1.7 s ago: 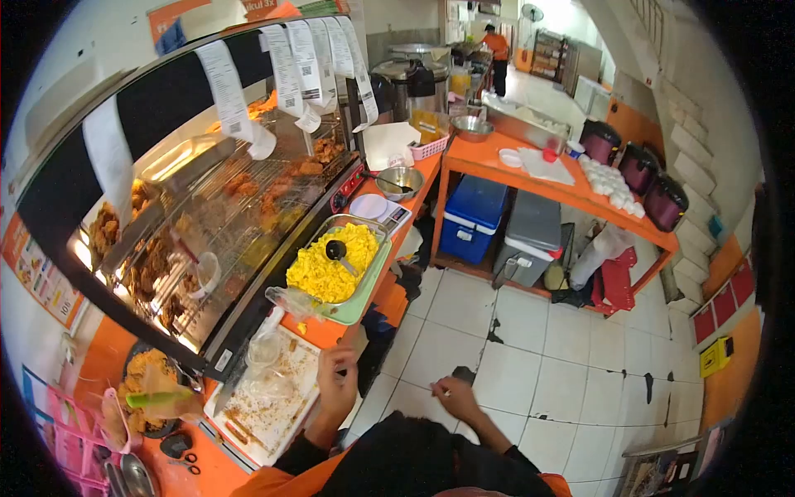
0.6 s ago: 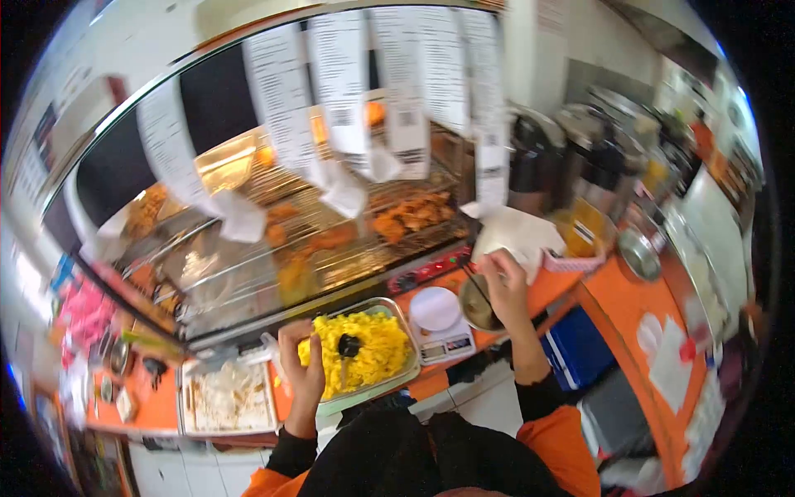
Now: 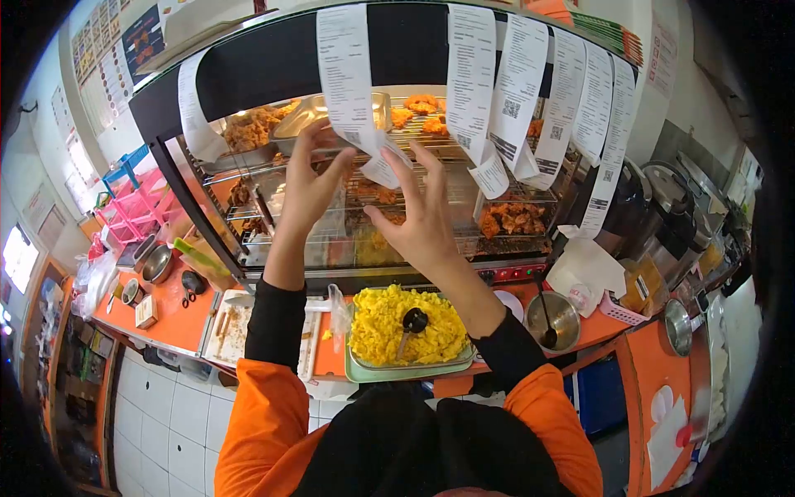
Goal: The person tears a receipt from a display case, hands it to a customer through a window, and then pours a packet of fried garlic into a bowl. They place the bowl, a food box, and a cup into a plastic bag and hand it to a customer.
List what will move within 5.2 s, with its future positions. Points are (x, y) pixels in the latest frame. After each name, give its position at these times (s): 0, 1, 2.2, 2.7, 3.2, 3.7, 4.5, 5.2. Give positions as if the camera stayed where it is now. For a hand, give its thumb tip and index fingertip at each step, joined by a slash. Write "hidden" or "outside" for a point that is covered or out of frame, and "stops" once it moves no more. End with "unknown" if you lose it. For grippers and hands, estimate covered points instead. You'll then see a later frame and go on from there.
short white receipt: (193, 99) (193, 99) (193, 99) (193, 99) (200, 97) (200, 81) (215, 98) hidden
torn receipt stub: hidden hidden hidden hidden (198, 177) (214, 190) (131, 309) (106, 370)
left hand: (349, 149)/(338, 126) (341, 131)/(317, 112) (197, 171)/(173, 171) (191, 168)/(181, 164) (181, 147)/(189, 142) (202, 163)/(210, 163) (194, 74)/(195, 53) (98, 372)/(88, 370)
right hand: (378, 207)/(390, 152) (388, 205)/(395, 184) (429, 228)/(431, 218) (450, 226)/(450, 219) (172, 137)/(193, 130) (168, 123)/(178, 126) (225, 189)/(229, 193) (117, 377)/(116, 365)

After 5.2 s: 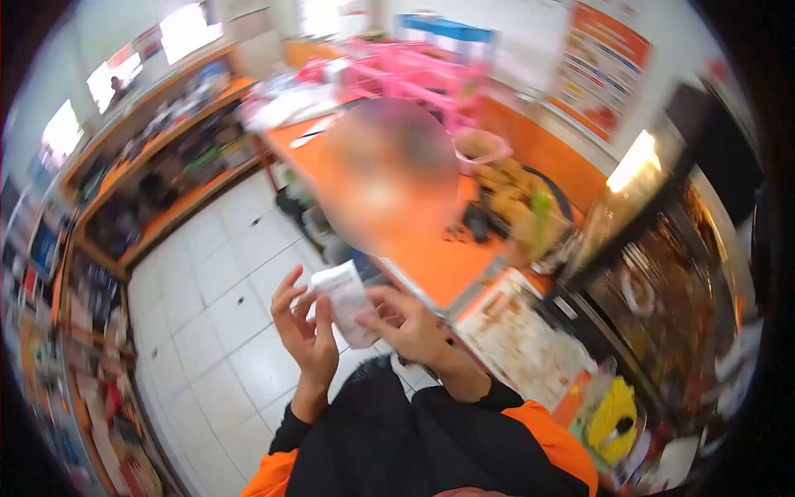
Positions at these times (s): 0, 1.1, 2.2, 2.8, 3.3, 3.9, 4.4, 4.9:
torn receipt stub: (344, 302) (144, 122) (126, 96) (127, 99) (127, 99) hidden hidden hidden
left hand: (324, 298)/(301, 285) (190, 298)/(193, 301) (118, 178)/(116, 178) (150, 124)/(149, 123) (153, 121)/(152, 121) (154, 122)/(153, 122) (155, 126)/(154, 122) (148, 111)/(154, 110)
right hand: (359, 323)/(359, 295) (147, 122)/(146, 116) (126, 94)/(128, 91) (127, 98)/(129, 97) (127, 98)/(128, 99) (151, 113)/(151, 112) (146, 122)/(147, 121) (148, 139)/(149, 139)

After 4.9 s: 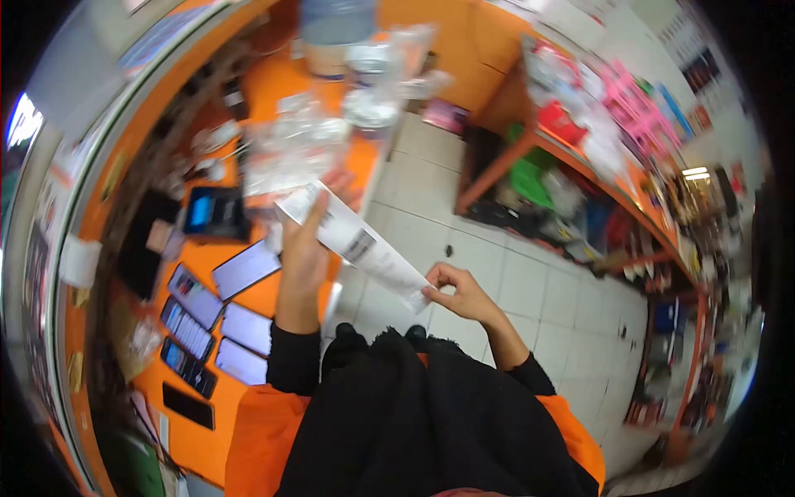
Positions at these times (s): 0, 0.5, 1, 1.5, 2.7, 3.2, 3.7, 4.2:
extra-long white receipt: (356, 244) (643, 352) (669, 335) (688, 332) (704, 301) (716, 279) (731, 272) (731, 263)
left hand: (326, 190)/(335, 172) (695, 316)/(696, 304) (707, 311)/(707, 312) (719, 315)/(718, 317) (739, 254)/(741, 252) (740, 238)/(741, 235) (741, 246)/(742, 244) (740, 240)/(740, 237)
right hand: (426, 293)/(429, 288) (586, 418)/(587, 417) (610, 390)/(611, 390) (645, 371)/(644, 372) (708, 300)/(708, 300) (717, 281)/(717, 280) (733, 270)/(732, 269) (740, 243)/(740, 240)

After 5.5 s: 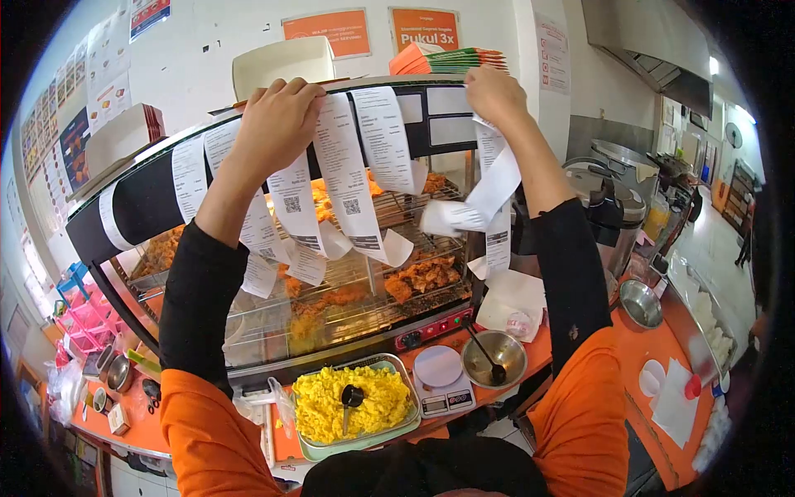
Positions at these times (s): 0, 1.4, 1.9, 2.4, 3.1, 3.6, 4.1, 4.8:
long white receipt: (496, 199) (421, 179) stops
extra-long white receipt: (487, 193) (467, 183) (489, 146) (465, 166) (460, 176) (465, 182) (453, 155) (453, 155)
left hand: (314, 101)/(314, 94) (490, 72)/(484, 87) (465, 49)/(450, 36) (444, 85)/(443, 65) (432, 76)/(425, 77) (435, 79)/(428, 79) (431, 78)/(432, 54) (336, 395)/(288, 360)
right hand: (474, 85)/(471, 85) (496, 62)/(481, 70) (493, 120)/(495, 88) (479, 173)/(474, 163) (475, 244)/(465, 226) (487, 282)/(485, 270) (483, 270)/(496, 240) (452, 368)/(480, 363)

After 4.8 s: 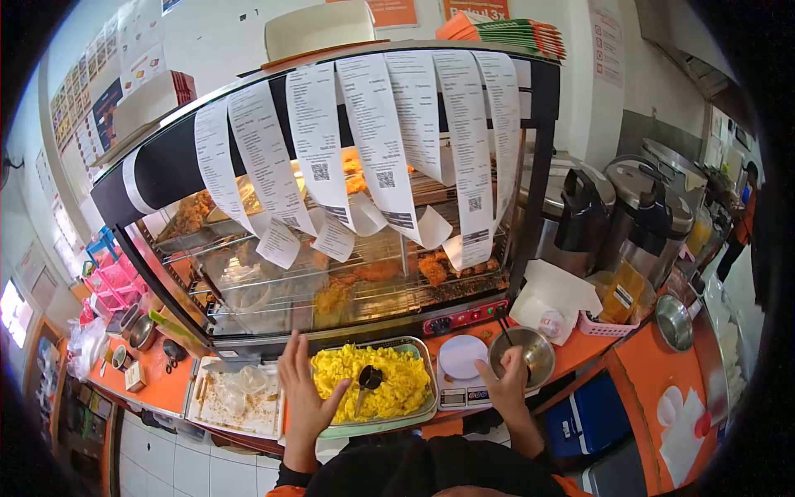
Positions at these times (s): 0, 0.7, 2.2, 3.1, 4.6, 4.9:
crumpled clear plastic bag: (252, 381) (252, 381) (252, 381) (252, 381) (224, 367) (220, 367)
left hand: (349, 380)/(304, 338) (346, 382)/(313, 372) (165, 435)/(156, 426) (161, 459)/(156, 456) (242, 378)/(232, 375) (238, 371)/(229, 368)
right hand: (477, 365)/(506, 364) (476, 367)/(500, 370) (165, 428)/(161, 416) (155, 409)/(144, 408) (356, 398)/(345, 392) (382, 377)/(374, 369)

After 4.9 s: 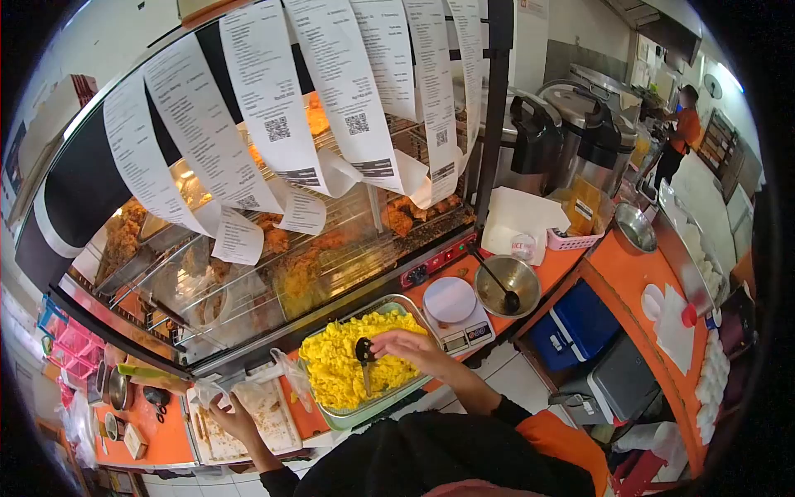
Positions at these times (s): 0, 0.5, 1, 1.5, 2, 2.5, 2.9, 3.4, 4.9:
white QR-code receipt: (142, 159) (142, 159) (142, 159) (142, 159) (166, 168) (158, 203) (162, 201) (143, 203) hidden
extra-long white receipt: (470, 75) (470, 75) (484, 120) (495, 113) (405, 105) (405, 105) (405, 105) (405, 105) hidden
torn receipt stub: hidden hidden hidden hidden hidden hidden hidden (200, 299) outside
crumpled clear plastic bag: (209, 395) (212, 374) (214, 396) stops
left hand: (231, 394)/(220, 395) (225, 361)/(215, 359) (267, 337)/(259, 331) (233, 300)/(221, 290) (191, 239)/(188, 229) (167, 247)/(169, 241) (167, 251)/(170, 243) (164, 280)/(171, 273) outside
right hand: (390, 347)/(376, 341) (488, 156)/(485, 141) (496, 159)/(487, 156) (516, 157)/(516, 144) (280, 291)/(265, 272) (265, 288)/(254, 268) (217, 258)/(218, 242) (157, 273)/(163, 258) outside

